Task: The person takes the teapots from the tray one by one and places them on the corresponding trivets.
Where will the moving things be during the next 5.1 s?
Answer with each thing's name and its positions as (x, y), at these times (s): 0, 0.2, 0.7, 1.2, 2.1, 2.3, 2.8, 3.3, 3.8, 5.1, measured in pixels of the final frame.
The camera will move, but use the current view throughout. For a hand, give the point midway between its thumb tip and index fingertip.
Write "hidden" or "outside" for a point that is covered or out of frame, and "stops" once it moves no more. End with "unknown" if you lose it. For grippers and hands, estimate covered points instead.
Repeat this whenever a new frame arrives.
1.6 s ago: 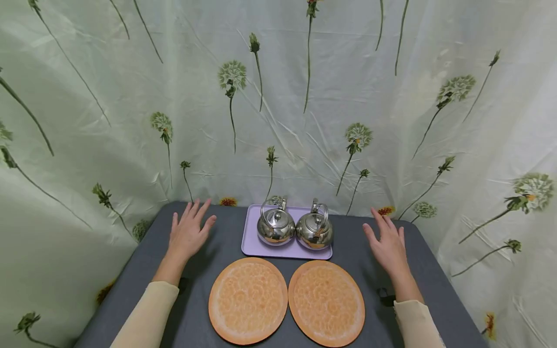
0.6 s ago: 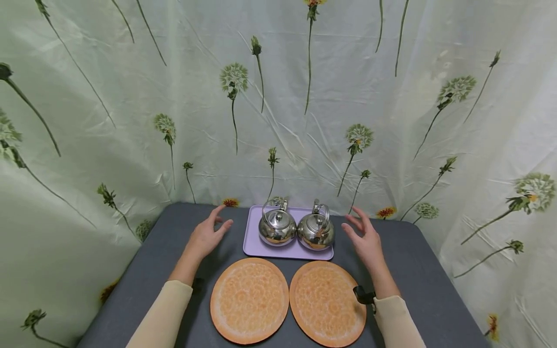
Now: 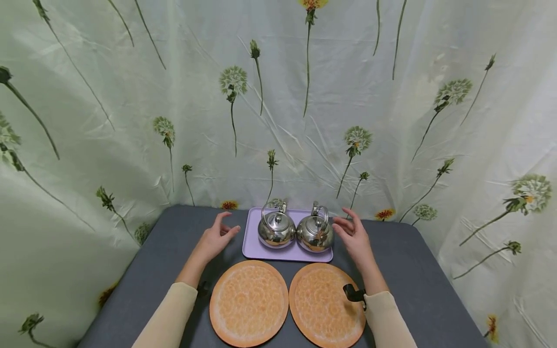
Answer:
left hand: (231, 221) (234, 223) (240, 227) (244, 230) (244, 237) (243, 237) stops
right hand: (337, 216) (333, 217) (330, 218) (328, 218) (323, 218) (322, 218) (321, 218) (319, 219) (319, 220) (321, 225)

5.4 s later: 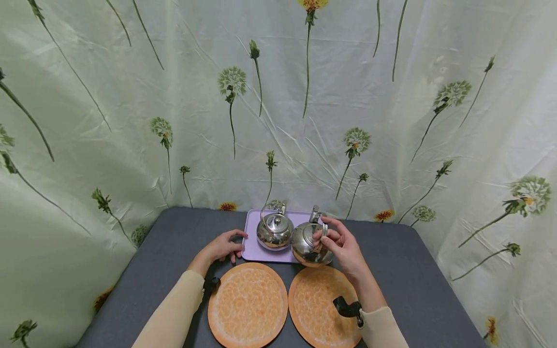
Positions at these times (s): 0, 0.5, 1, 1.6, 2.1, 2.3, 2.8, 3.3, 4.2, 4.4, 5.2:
stainless steel teapot: (312, 244) (306, 248) (296, 255) (285, 262) (276, 269) (273, 273) (265, 282) (257, 288) (251, 296) stops
right hand: (319, 228) (314, 234) (304, 240) (292, 247) (281, 254) (275, 257) (264, 266) (255, 274) (246, 288) (246, 290) (259, 279)

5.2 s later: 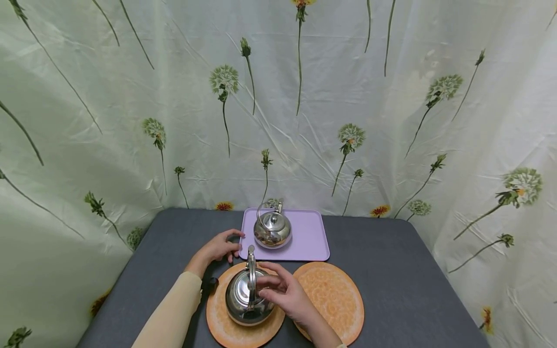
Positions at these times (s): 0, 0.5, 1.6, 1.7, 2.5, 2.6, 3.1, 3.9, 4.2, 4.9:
right hand: (256, 278) (280, 258) (299, 228) (299, 226) (290, 220) (289, 219) (286, 217) (281, 217) (277, 216) (266, 218)

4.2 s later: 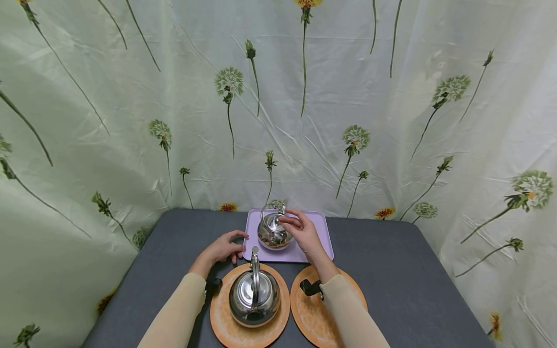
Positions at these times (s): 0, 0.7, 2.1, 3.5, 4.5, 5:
right hand: (281, 218) (270, 219) (263, 220) (272, 218) (280, 217) (285, 218)

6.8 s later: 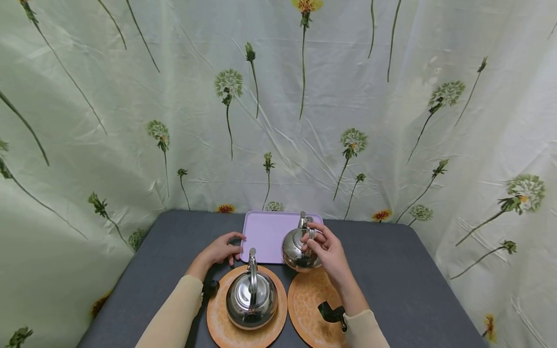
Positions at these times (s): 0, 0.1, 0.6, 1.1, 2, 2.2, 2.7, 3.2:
stainless steel teapot: (302, 249) (304, 251) (310, 258) (315, 262) (323, 278) (325, 281) (329, 287) (330, 288)
right hand: (305, 233) (306, 235) (313, 242) (319, 245) (327, 261) (329, 264) (333, 270) (335, 277)

